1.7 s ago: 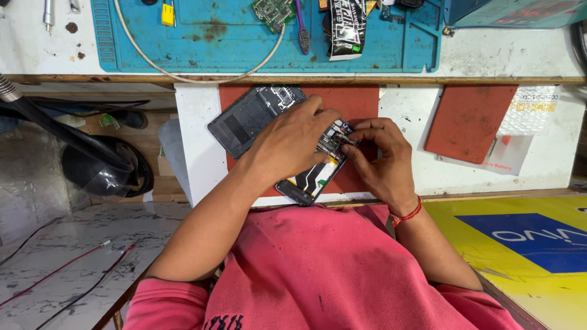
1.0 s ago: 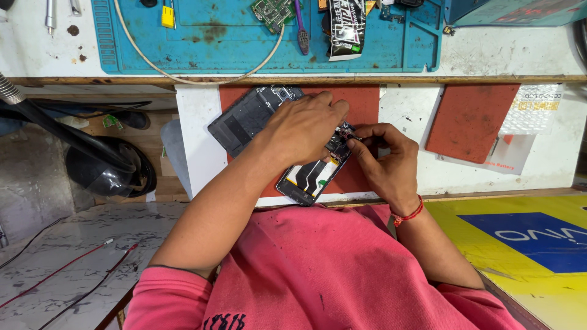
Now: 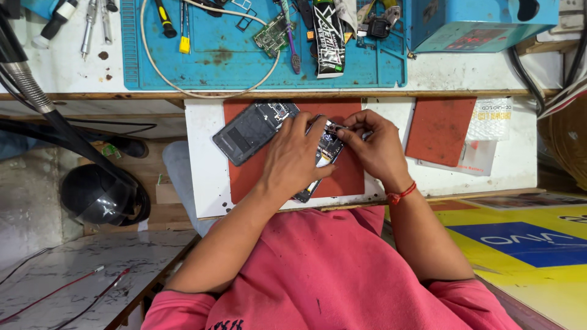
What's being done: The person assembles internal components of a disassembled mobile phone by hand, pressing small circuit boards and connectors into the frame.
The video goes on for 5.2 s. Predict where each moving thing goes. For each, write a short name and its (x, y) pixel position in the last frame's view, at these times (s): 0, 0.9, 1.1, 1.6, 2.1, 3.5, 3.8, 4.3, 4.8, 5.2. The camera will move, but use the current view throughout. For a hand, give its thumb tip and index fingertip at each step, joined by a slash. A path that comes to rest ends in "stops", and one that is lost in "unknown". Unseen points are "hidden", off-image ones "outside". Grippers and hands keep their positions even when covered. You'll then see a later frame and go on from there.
open phone chassis with battery: (322, 159) (322, 153) (323, 152) (325, 155) (326, 155) (326, 148) stops
phone motherboard: (329, 138) (329, 130) (329, 130) (333, 134) (335, 134) (334, 122) stops
multi-lens camera module: (333, 127) (336, 128) (335, 128) (340, 125) (348, 119) hidden hidden hidden hidden hidden
left hand: (331, 170)/(323, 118) (332, 167)/(319, 141) (331, 166)/(318, 147) (342, 158)/(328, 110) (340, 152)/(329, 107) (324, 154)/(307, 130) (323, 130)/(326, 98) (323, 126)/(329, 99) stops
right hand: (340, 133)/(345, 127) (338, 136)/(345, 127) (340, 134)/(346, 126) (345, 130)/(350, 128) (352, 125)/(358, 122) (340, 147)/(346, 144) (341, 146)/(346, 143) (343, 147)/(349, 142) (340, 146)/(342, 142) (338, 146)/(337, 143)

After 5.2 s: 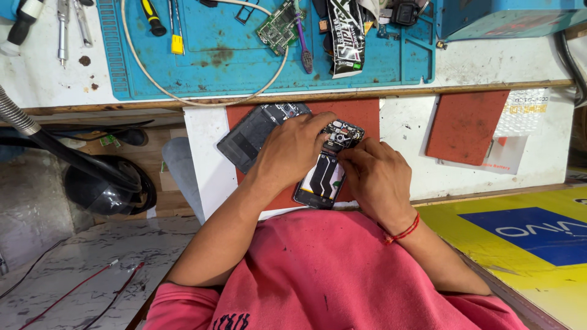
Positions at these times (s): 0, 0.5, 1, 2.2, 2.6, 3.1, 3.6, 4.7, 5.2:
open phone chassis with battery: (328, 165) (329, 166) (328, 164) (330, 166) (329, 170) (322, 175) (320, 185) (313, 177) (322, 166)
phone motherboard: (341, 136) (342, 135) (342, 133) (342, 131) (338, 130) (338, 131) (334, 134) (374, 142) (314, 175)
left hand: (326, 136)/(333, 116) (325, 135)/(333, 117) (332, 125)/(335, 117) (336, 123)/(336, 118) (335, 126)/(335, 120) (334, 126)/(334, 121) (332, 133)/(332, 127) (304, 199)/(295, 153) (299, 188)/(304, 180)
right hand: (343, 161)/(342, 158) (344, 163)/(344, 155) (338, 160)/(336, 155) (333, 158)/(332, 153) (329, 158)/(334, 152) (325, 158)/(324, 152) (323, 160)/(327, 152) (380, 155)/(399, 136) (355, 179)/(356, 154)

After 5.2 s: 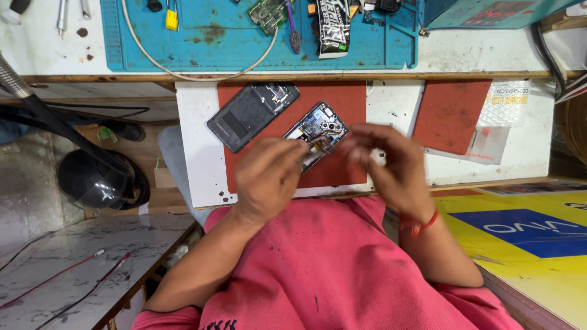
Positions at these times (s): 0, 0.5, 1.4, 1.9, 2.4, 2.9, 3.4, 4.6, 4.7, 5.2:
phone motherboard: (312, 147) (291, 129) (315, 106) (305, 112) (317, 122) (325, 122) (327, 121) (341, 118) (341, 117) (344, 122)
multi-lens camera module: (334, 129) (343, 123) (353, 119) (359, 117) (344, 123) (330, 120) (328, 124) hidden hidden hidden
left hand: (297, 157)/(301, 147) (282, 133)/(287, 133) (309, 116)/(315, 106) (301, 120)/(307, 108) (322, 131)/(315, 118) (322, 129)/(324, 122) (326, 134)/(327, 124) (331, 128)/(335, 122) (329, 127)/(333, 121) (334, 132)/(340, 124)
right hand: (353, 153)/(354, 126) (352, 136)/(346, 118) (348, 120)/(337, 107) (363, 122)/(359, 111) (357, 126)/(361, 111) (347, 128)/(350, 114) (346, 128)/(353, 114) (356, 124)/(366, 104) (358, 125)/(368, 106) (363, 122)/(375, 99)

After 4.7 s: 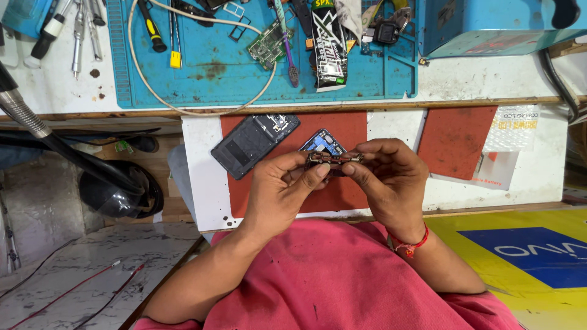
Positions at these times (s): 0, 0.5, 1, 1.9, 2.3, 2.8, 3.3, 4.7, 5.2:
phone motherboard: (334, 159) (336, 165) (346, 166) (352, 171) (346, 167) (337, 170) (341, 157) (374, 136) (375, 136)
black phone back cover: (255, 143) (255, 143) (255, 143) (255, 143) (255, 143) (255, 143) (255, 143) (255, 143) (267, 152)
multi-lens camera module: hidden hidden hidden hidden hidden (338, 173) hidden (373, 139) (372, 140)
left hand: (321, 170)/(327, 163) (326, 176)/(332, 167) (332, 176)/(339, 168) (343, 182)/(343, 180) (334, 175)/(338, 172) (324, 170)/(328, 161) (310, 162)/(308, 138) (286, 173)/(281, 166) (276, 176)/(260, 148)
right hand: (351, 166)/(360, 149) (355, 164)/(366, 143) (358, 164)/(377, 144) (351, 172)/(370, 146) (351, 174)/(361, 135) (358, 167)/(349, 154) (357, 164)/(359, 140) (386, 148)/(396, 139) (388, 150)/(398, 139)

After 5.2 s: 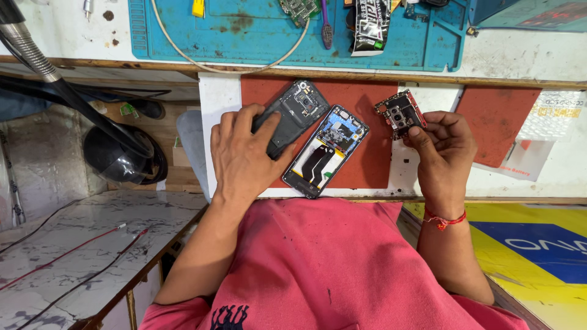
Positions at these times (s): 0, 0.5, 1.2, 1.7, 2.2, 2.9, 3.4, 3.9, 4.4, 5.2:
phone motherboard: (401, 114) (395, 116) (372, 123) (354, 132) (349, 133) (357, 124) (342, 121) (337, 116) (338, 131) (336, 128)
black phone back cover: (289, 117) (305, 110) (287, 110) stops
multi-lens camera module: (397, 117) (392, 120) (369, 125) (353, 137) (349, 135) (345, 129) (343, 125) (338, 120) (338, 136) (336, 132)
tiny black phone component: hidden hidden hidden (333, 132) (335, 130) (364, 130) (386, 129) (377, 132) (379, 130) (353, 145)
left hand: (291, 147)/(276, 115) (307, 106)/(303, 104) (306, 118)/(307, 115) (324, 131)/(334, 130) (328, 130)/(337, 128) (337, 140)/(346, 137) (322, 131)/(308, 111) (321, 131)/(317, 110) (323, 132)/(326, 112) (320, 127)/(322, 106)
right hand: (414, 129)/(426, 119) (408, 131)/(419, 120) (389, 134)/(391, 121) (375, 135)/(374, 118) (362, 135)/(369, 115) (348, 142)/(344, 135) (396, 130)/(397, 119) (387, 131)/(386, 123) (387, 131)/(386, 121) (363, 147)/(358, 138)

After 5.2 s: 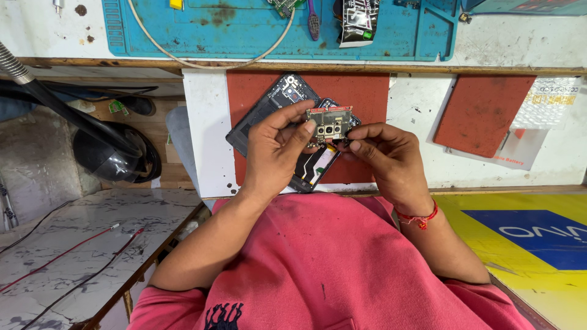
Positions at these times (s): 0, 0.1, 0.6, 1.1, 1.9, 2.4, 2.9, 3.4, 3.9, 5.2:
phone motherboard: (328, 126) (328, 126) (326, 134) (324, 132) (335, 145) (337, 141) (334, 128) (347, 139) (354, 152) (349, 152)
tiny black phone component: (346, 143) (345, 143) (349, 141) (347, 140) (355, 139) hidden hidden hidden hidden (372, 158)
left hand: (311, 125)/(313, 103) (307, 123)/(311, 103) (315, 143)/(317, 112) (325, 148)/(318, 131) (342, 155)/(330, 146) (350, 154)/(346, 133) (353, 133)/(351, 126) (360, 148)/(360, 134) (364, 158)/(361, 144) (350, 157)/(355, 141)
right hand: (356, 144)/(351, 136) (355, 145)/(350, 136) (358, 142)/(354, 132) (357, 142)/(356, 133) (361, 142)/(372, 131) (364, 141)/(385, 132) (367, 137)/(372, 122) (379, 141)/(398, 126) (379, 146)/(411, 137) (365, 158)/(379, 166)

